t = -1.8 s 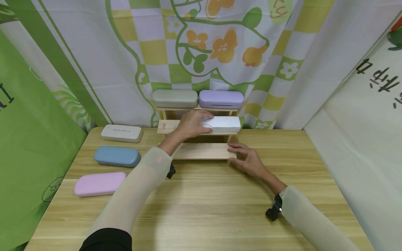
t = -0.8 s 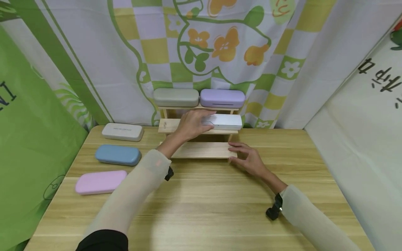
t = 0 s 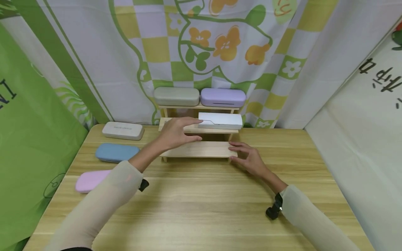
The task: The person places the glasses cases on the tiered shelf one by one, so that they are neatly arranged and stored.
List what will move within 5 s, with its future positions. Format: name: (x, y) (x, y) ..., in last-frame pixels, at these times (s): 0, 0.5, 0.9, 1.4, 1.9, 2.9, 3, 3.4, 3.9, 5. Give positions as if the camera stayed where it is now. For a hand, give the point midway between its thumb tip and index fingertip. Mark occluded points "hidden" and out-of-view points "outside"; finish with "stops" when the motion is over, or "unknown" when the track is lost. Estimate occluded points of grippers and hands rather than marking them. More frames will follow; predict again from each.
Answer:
pink glasses case: (101, 181) (101, 181) (101, 181) (101, 181) (101, 181) (101, 181) (101, 181) (103, 180) (103, 181) (110, 176)
left hand: (205, 130) (189, 143) (173, 150) (153, 156) (131, 164) (107, 177) (107, 178) (104, 180) (104, 181) (111, 177)

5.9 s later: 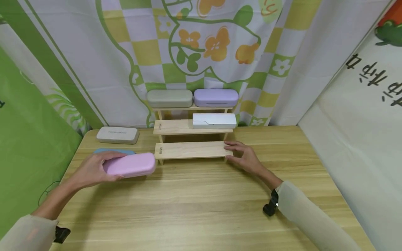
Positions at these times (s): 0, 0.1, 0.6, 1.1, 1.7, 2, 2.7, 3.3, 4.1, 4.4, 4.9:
pink glasses case: (129, 166) (131, 163) (138, 152) (144, 141) (156, 130) (160, 127) (165, 124) (169, 123) stops
left hand: (129, 166) (131, 164) (137, 152) (142, 141) (153, 131) (158, 127) (163, 124) (168, 124) stops

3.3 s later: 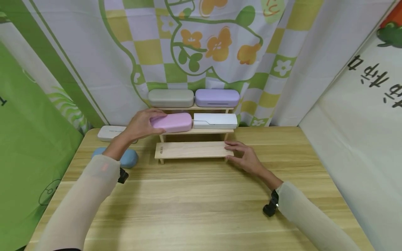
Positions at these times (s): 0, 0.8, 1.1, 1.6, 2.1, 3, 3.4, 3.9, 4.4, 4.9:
left hand: (169, 124) (169, 123) (171, 123) (171, 124) (161, 126) (138, 138) (130, 145) (122, 151) (115, 155) (114, 156)

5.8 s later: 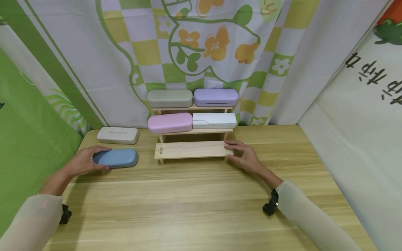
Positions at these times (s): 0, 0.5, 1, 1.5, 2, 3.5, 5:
blue glasses case: (115, 158) (117, 160) (118, 162) (121, 162) (127, 163) (146, 160) (181, 150)
left hand: (115, 158) (117, 160) (118, 161) (120, 162) (126, 162) (143, 159) (178, 150)
right hand: (229, 152) (228, 152) (228, 152) (230, 153) (233, 148) (234, 143) (235, 143)

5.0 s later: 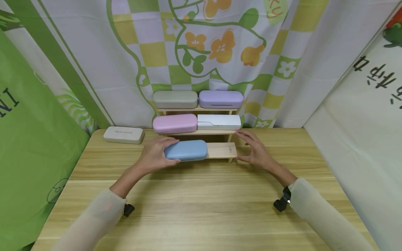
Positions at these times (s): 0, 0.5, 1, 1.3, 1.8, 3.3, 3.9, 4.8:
blue glasses case: (185, 151) (198, 149) (207, 149) (211, 148) (216, 147) (221, 147) stops
left hand: (182, 150) (195, 149) (205, 149) (208, 148) (214, 147) (220, 146) (215, 146) (194, 148)

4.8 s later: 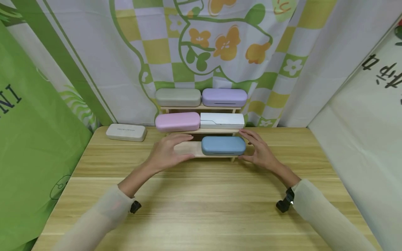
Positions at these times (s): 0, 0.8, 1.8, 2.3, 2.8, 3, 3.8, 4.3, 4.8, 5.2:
beige glasses case with lettering: (126, 132) (126, 132) (126, 132) (126, 132) (127, 132) (127, 132) (127, 134) (127, 139) (128, 143) (129, 145)
left hand: (196, 147) (158, 136) (134, 134) (132, 133) (132, 132) (134, 132) (135, 134) (133, 139) (133, 144) (133, 145)

